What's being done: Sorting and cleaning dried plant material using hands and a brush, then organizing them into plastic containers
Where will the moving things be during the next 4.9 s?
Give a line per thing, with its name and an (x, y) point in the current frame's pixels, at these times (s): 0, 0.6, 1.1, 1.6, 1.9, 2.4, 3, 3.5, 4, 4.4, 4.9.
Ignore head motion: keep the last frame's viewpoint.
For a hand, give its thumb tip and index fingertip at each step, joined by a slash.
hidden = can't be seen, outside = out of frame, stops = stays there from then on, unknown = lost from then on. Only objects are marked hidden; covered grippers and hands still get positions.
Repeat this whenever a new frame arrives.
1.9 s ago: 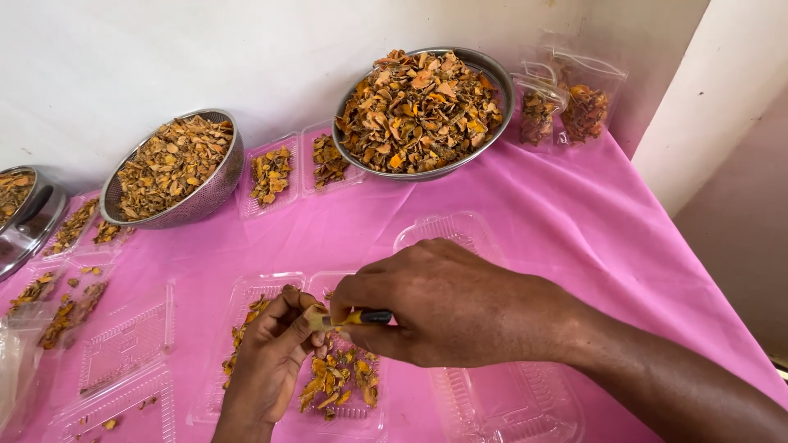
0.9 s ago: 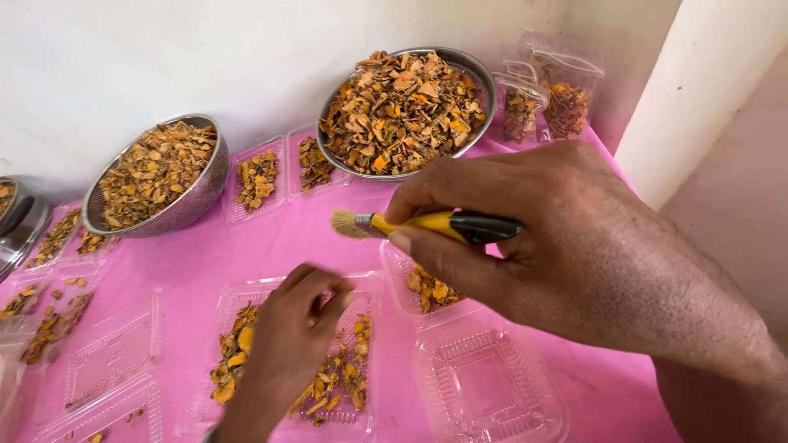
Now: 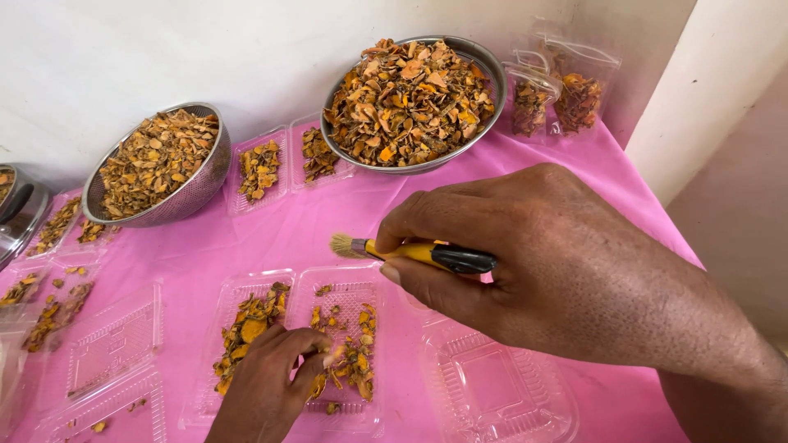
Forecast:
small brush with yellow and black handle: (414, 252) (390, 286) (334, 335) (356, 305) (359, 299) (348, 307) (394, 221) (410, 226) (397, 250) (377, 292) (340, 383)
large pale orange dried root slice: hidden hidden (312, 340) (321, 323) (317, 323) (317, 329) (413, 293) hidden hidden hidden hidden
small dried root chip: hidden hidden hidden hidden hidden hidden hidden hidden hidden (323, 371) (349, 348)
left hand: (328, 356)/(331, 350) (301, 390)/(304, 381) (313, 345)/(326, 333) (302, 341)/(312, 331) (297, 342)/(306, 331) (312, 350)/(312, 328) (404, 308)/(411, 298) (309, 383)/(309, 368) (308, 396)/(310, 382) (326, 381)/(326, 377) (323, 357)/(324, 353)
right hand: (389, 270)/(383, 267) (374, 308)/(367, 295) (328, 348)/(334, 343) (348, 323)/(351, 316) (356, 315)/(363, 317) (345, 317)/(347, 318) (382, 228)/(378, 237) (390, 234)/(389, 246) (377, 259)/(379, 259) (363, 307)/(374, 307) (342, 393)/(356, 391)

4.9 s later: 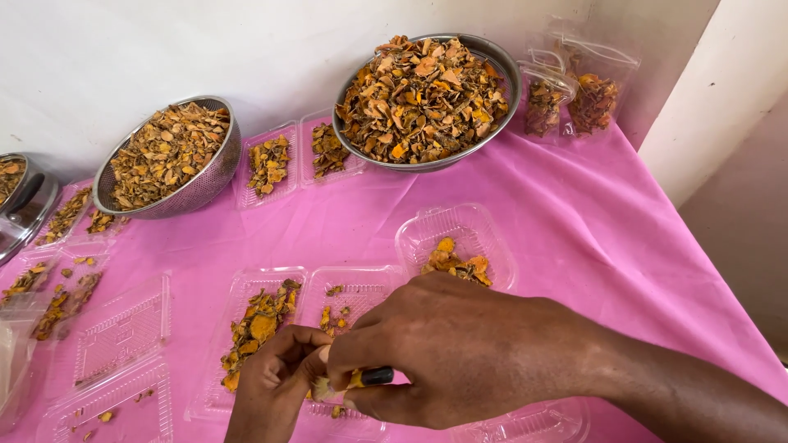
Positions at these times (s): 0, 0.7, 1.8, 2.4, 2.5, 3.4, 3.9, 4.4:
small brush with yellow and black handle: (355, 379) (427, 247) (437, 250) (354, 335) (348, 359) (433, 231) (410, 259) (356, 336)
small dried root chip: (357, 346) (399, 311) hidden hidden hidden hidden hidden hidden
left hand: (332, 354)/(332, 350) (404, 290)/(401, 293) (318, 389)/(324, 386) (323, 361)/(327, 348) (322, 354)/(327, 347) (317, 350)/(330, 324) (328, 350)/(332, 333) (325, 336)/(340, 346)
right hand: (357, 389)/(370, 388) (407, 267)/(395, 260) (410, 266)/(403, 264) (350, 343)/(361, 343) (348, 354)/(356, 353) (407, 242)/(406, 245) (391, 270)/(392, 271) (349, 342)/(370, 346)

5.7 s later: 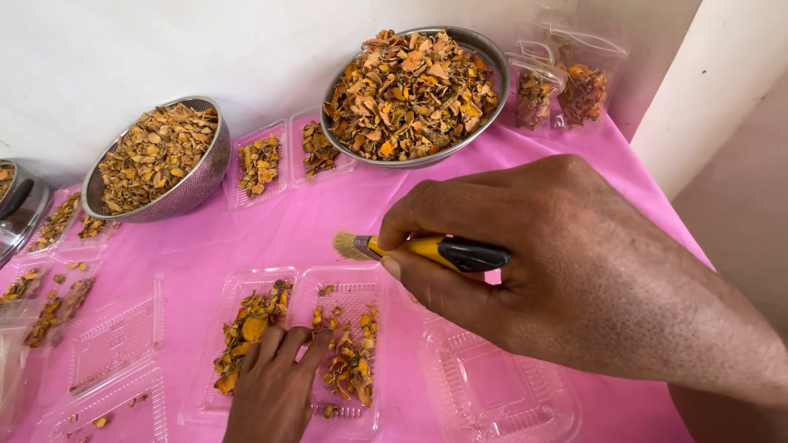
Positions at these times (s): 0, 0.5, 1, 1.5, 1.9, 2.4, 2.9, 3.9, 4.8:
small brush with yellow and black handle: (421, 249) (403, 263) (392, 273) (386, 278) (383, 285) (358, 319) (388, 269) (409, 256) (384, 285)
small dried root chip: hidden hidden hidden hidden hidden (328, 347) (358, 306) hidden hidden
left hand: (300, 370)/(329, 329) (317, 365)/(325, 343) (306, 354)/(315, 335) (291, 374)/(313, 338) (316, 368)/(317, 363) (324, 353)/(321, 348) (359, 316)/(359, 304) (350, 402)/(366, 364) (346, 384)/(363, 356)
right hand: (392, 262)/(391, 269) (377, 274)/(386, 285) (365, 291)/(375, 292) (365, 296)/(366, 297) (361, 301)/(393, 311) (346, 335)/(362, 341) (362, 293)/(373, 292) (383, 268)/(386, 280) (362, 299)/(373, 302)

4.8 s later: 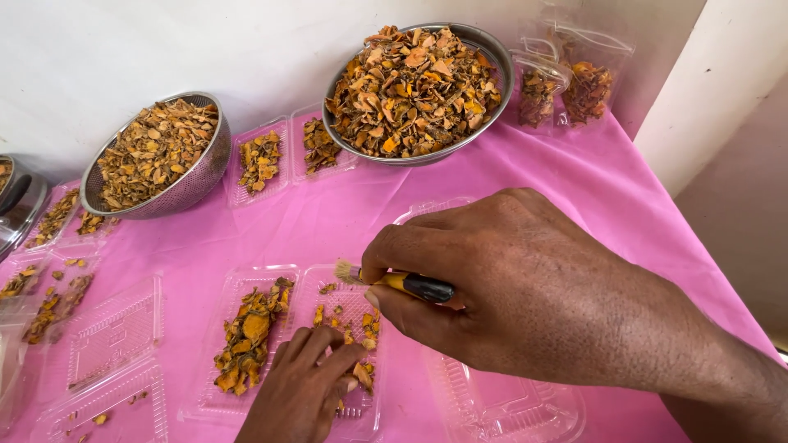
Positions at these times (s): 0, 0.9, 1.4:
left hand: (348, 381)/(366, 353) (329, 382)/(338, 365) (348, 393)/(352, 362)

